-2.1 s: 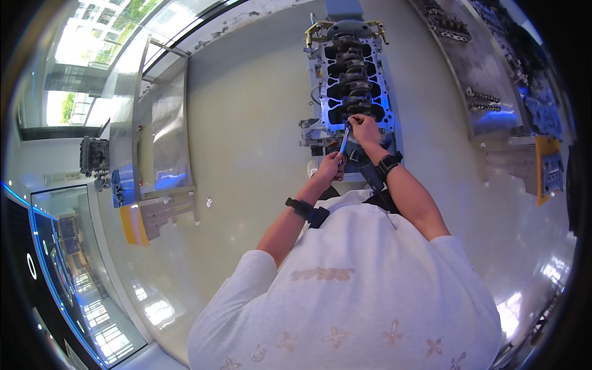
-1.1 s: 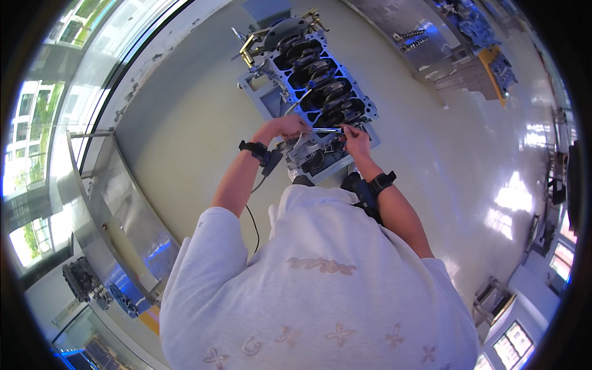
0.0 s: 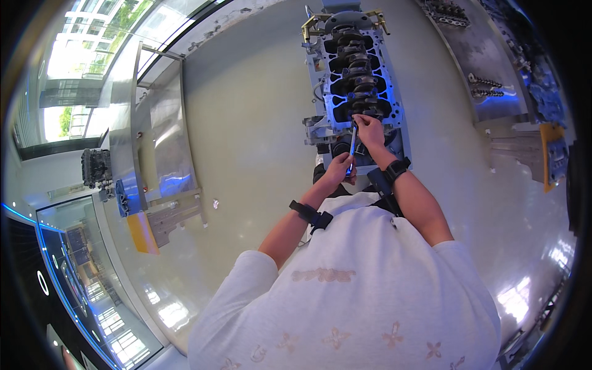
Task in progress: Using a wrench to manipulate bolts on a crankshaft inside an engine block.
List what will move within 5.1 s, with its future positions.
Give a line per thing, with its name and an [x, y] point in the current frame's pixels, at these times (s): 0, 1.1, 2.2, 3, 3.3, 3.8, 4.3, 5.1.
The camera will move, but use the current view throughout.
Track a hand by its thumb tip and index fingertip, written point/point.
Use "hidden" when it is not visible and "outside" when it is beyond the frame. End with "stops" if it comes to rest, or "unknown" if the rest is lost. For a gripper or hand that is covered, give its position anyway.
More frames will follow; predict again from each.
silver combination wrench: [352, 147] [345, 114] [335, 123] [339, 107] [336, 103] [333, 127] [356, 147] [349, 128]
left hand: [352, 155]/[355, 163] [332, 109]/[328, 113] [323, 126]/[319, 131] [330, 98]/[326, 96] [329, 96]/[324, 93] [324, 134]/[320, 135] [361, 156]/[362, 159] [334, 132]/[331, 136]
right hand: [355, 115]/[357, 116] [367, 121]/[365, 120] [358, 112]/[360, 111] [360, 119]/[362, 120] [356, 114]/[355, 114] [352, 109]/[355, 113] [355, 114]/[358, 119] [373, 125]/[369, 125]

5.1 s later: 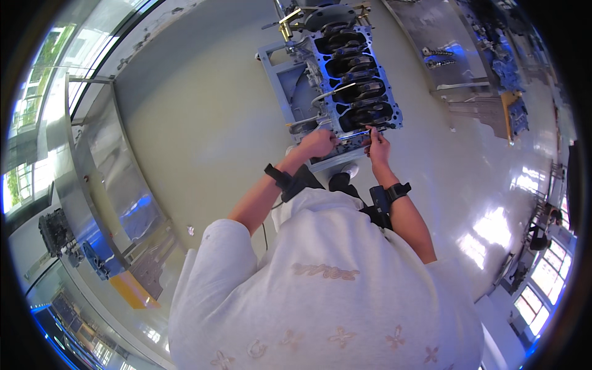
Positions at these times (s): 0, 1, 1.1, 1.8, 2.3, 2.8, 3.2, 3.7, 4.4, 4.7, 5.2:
silver combination wrench: [350, 135] [341, 123] [346, 142] [353, 147] [340, 125] [346, 113] [348, 140] [360, 150] [335, 119] [344, 109] [344, 140]
left hand: [337, 143]/[332, 146] [333, 132]/[327, 137] [339, 150]/[336, 159] [358, 159]/[360, 169] [331, 131]/[326, 130] [338, 111]/[331, 106] [339, 151]/[339, 155] [369, 157]/[371, 161] [327, 121]/[321, 127] [336, 106]/[328, 104] [338, 151]/[336, 153]
right hand: [374, 128]/[366, 127] [364, 112]/[357, 111] [358, 116]/[353, 115] [353, 121]/[351, 120] [365, 122]/[363, 122] [370, 116]/[370, 114] [360, 115]/[362, 116] [354, 114]/[353, 113] [361, 122]/[358, 122] [366, 118]/[361, 115] [352, 115]/[350, 113]

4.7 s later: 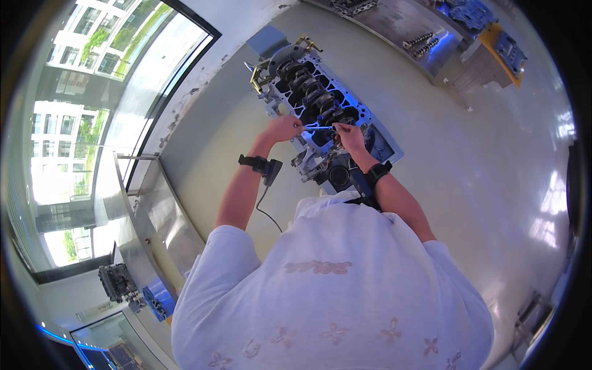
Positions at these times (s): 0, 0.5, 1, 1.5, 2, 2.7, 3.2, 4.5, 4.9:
silver combination wrench: [314, 128] [329, 154] [340, 155] [314, 144] [317, 120] [345, 152] [347, 158] [324, 150] [347, 155]
left hand: [303, 128]/[300, 129] [324, 164]/[325, 168] [346, 160]/[354, 165] [307, 151]/[303, 154] [304, 121]/[300, 122] [350, 154]/[356, 160] [348, 157]/[355, 163] [320, 161]/[317, 164] [353, 163]/[353, 163]

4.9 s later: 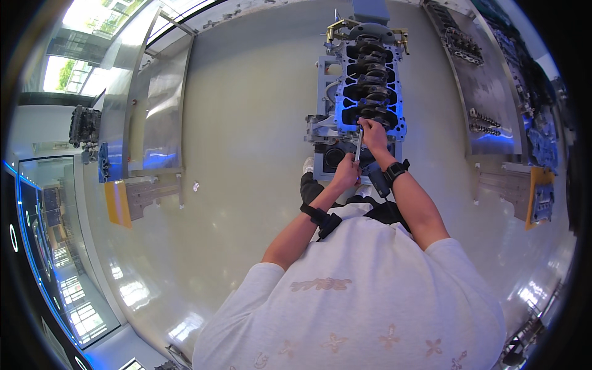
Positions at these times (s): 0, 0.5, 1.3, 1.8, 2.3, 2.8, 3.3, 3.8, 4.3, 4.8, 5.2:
silver combination wrench: [358, 149] [344, 134] [349, 107] [356, 149] [360, 151] [345, 127] [351, 107] [349, 144] [357, 150] [343, 134] [352, 111]
left hand: [359, 160]/[359, 159] [334, 137]/[329, 142] [338, 102]/[335, 100] [360, 157]/[359, 159] [364, 155]/[364, 159] [332, 125]/[331, 126] [340, 99]/[339, 96] [351, 150]/[350, 154] [360, 156]/[359, 160] [334, 134]/[333, 137] [343, 98]/[344, 97]

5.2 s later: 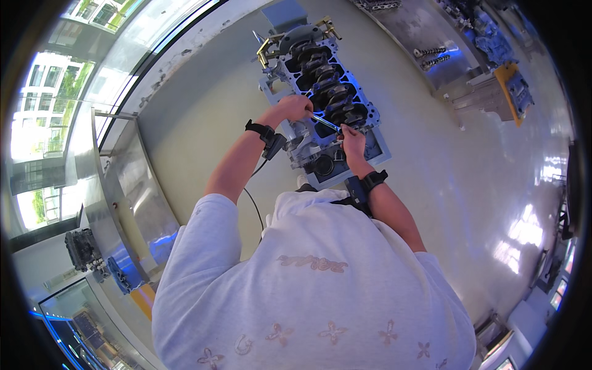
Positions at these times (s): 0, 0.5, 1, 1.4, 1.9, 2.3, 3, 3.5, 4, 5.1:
silver combination wrench: [323, 121] [326, 142] [345, 156] [340, 157] [323, 131] [321, 118] [345, 154] [342, 156] [319, 129] [347, 156]
left hand: [310, 114]/[309, 112] [322, 154]/[320, 154] [352, 163]/[353, 164] [344, 165]/[345, 168] [307, 133]/[306, 130] [305, 117]/[304, 114] [352, 164]/[350, 164] [346, 164]/[345, 167] [309, 130]/[306, 128] [353, 161]/[354, 163]
right hand: [344, 125]/[341, 125] [337, 118]/[339, 126] [330, 126]/[332, 129] [337, 124]/[338, 128] [345, 126]/[347, 130] [346, 123]/[342, 127] [338, 123]/[343, 123] [339, 125]/[342, 127] [346, 133]/[346, 136] [333, 125]/[336, 124]

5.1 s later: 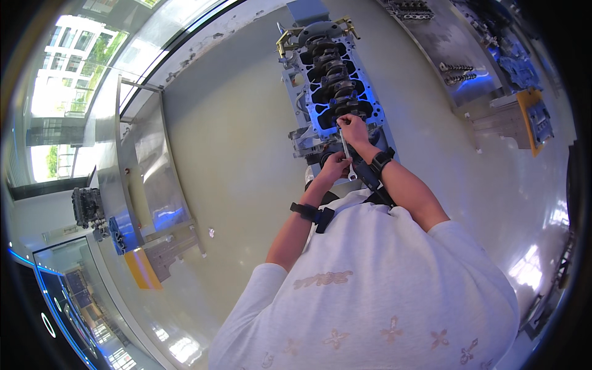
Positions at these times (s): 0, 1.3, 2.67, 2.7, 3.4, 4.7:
silver combination wrench: [347, 152] [322, 121] [344, 152] [343, 152] [338, 147] [339, 116]
left hand: [352, 156]/[352, 159] [309, 120]/[308, 118] [352, 161]/[351, 158] [352, 161]/[352, 157] [355, 150]/[358, 147] [316, 125]/[311, 126]
right hand: [339, 119]/[342, 119] [346, 125]/[345, 125] [338, 126]/[337, 126] [338, 126]/[337, 126] [336, 125]/[334, 123] [356, 113]/[351, 118]

